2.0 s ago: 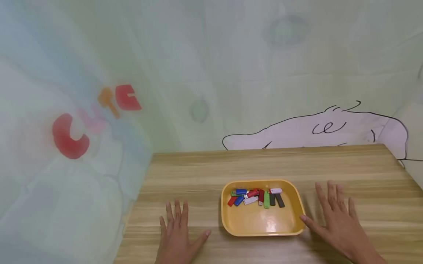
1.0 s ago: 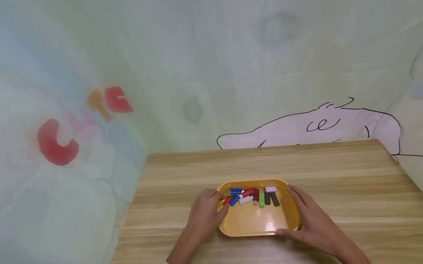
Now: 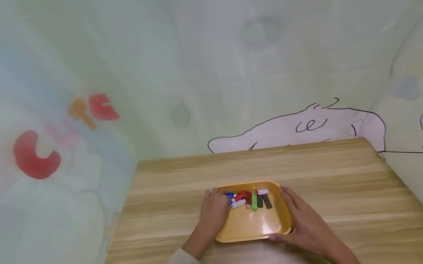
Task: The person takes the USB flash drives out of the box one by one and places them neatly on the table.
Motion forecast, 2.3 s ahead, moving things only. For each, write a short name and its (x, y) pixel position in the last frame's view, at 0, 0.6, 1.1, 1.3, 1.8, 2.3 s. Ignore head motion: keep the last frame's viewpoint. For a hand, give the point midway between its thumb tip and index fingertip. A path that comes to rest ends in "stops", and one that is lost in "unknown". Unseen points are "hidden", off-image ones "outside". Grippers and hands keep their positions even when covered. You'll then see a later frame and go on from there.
blue USB flash drive: (231, 202) (231, 207) (230, 205) (230, 205) (229, 203) (224, 208)

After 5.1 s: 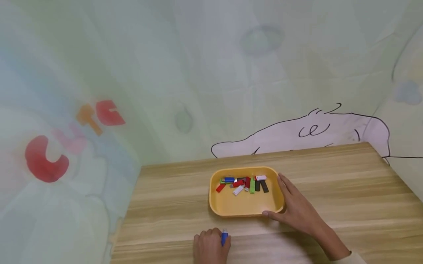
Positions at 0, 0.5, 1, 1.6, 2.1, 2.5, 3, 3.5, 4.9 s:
left hand: (218, 237) (218, 238) (214, 218) (214, 191) (223, 182) (226, 182) (227, 182) (229, 182) (229, 186)

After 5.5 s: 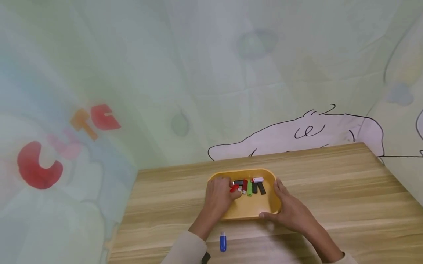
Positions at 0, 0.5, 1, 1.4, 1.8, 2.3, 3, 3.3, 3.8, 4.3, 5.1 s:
red USB flash drive: (235, 188) (235, 195) (235, 202) (233, 210) (231, 220) (230, 231) (232, 234) (233, 235) (234, 235) stops
left hand: (227, 190) (226, 196) (227, 204) (227, 210) (225, 221) (224, 232) (225, 236) stops

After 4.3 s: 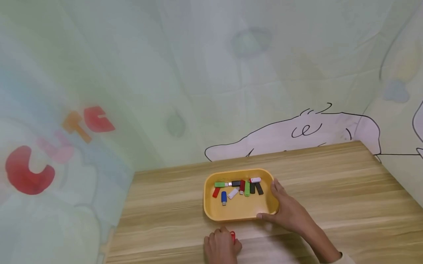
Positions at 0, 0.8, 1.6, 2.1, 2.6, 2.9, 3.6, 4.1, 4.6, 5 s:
left hand: (224, 239) (225, 239) (221, 212) (217, 199) stops

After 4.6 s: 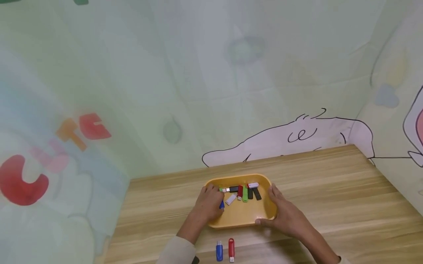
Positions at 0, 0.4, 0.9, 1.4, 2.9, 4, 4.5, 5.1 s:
blue USB flash drive: (222, 205) (223, 204) (227, 204) (230, 209) (239, 239) (243, 250) stops
left hand: (215, 203) (216, 203) (219, 203) (224, 208) (234, 240) (237, 249) (236, 250) (234, 252)

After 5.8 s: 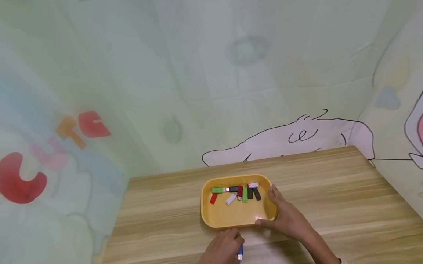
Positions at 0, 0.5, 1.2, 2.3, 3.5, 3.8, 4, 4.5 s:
left hand: (233, 251) (235, 236) (220, 207) (224, 198) (223, 198) (224, 199) (225, 199) (227, 201)

